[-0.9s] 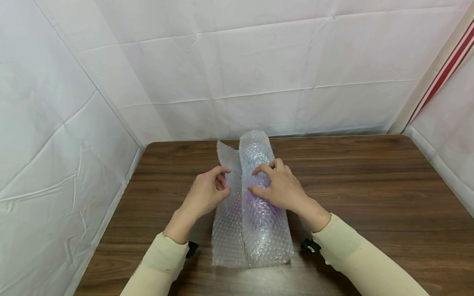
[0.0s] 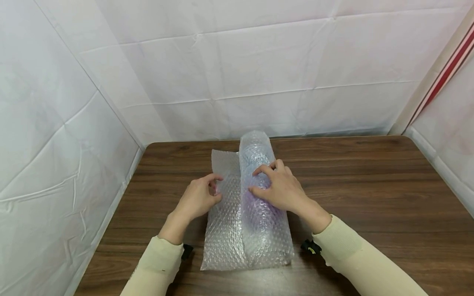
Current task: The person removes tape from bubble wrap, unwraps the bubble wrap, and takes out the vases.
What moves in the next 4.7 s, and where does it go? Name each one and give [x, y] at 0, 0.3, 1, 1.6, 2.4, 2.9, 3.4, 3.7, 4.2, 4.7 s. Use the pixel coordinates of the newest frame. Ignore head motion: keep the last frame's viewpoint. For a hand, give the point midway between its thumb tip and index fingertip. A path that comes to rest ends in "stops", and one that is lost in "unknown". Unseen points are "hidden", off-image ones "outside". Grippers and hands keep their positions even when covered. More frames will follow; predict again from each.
left hand: [225, 187] [224, 189] [223, 191] [223, 194] stops

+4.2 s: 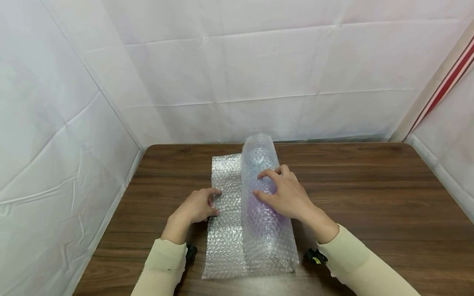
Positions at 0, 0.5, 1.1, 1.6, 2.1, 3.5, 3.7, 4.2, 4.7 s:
right hand: [257, 184] [259, 183] [263, 181] [269, 179] [273, 177] [286, 176] [288, 177] [291, 179] [293, 178]

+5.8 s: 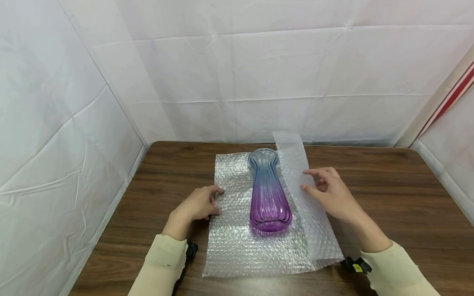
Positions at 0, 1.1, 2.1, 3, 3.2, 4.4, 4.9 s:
clear bubble wrap sheet: [268, 207] [273, 208] [274, 208] [277, 207] [279, 207] [284, 207] [286, 208]
right hand: [302, 178] [312, 172] [317, 174] [325, 173] [327, 174] [341, 176] [343, 178]

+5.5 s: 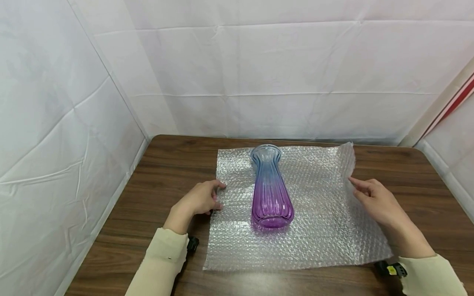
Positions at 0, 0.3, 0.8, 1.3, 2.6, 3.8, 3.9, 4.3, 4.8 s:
left hand: [227, 195] [227, 195] [227, 195] [227, 195] [228, 194] [224, 176] [224, 175] [226, 171] [232, 166]
right hand: [349, 181] [349, 183] [351, 189] [352, 191] [356, 191] [358, 177] [358, 175] [348, 176] [329, 175]

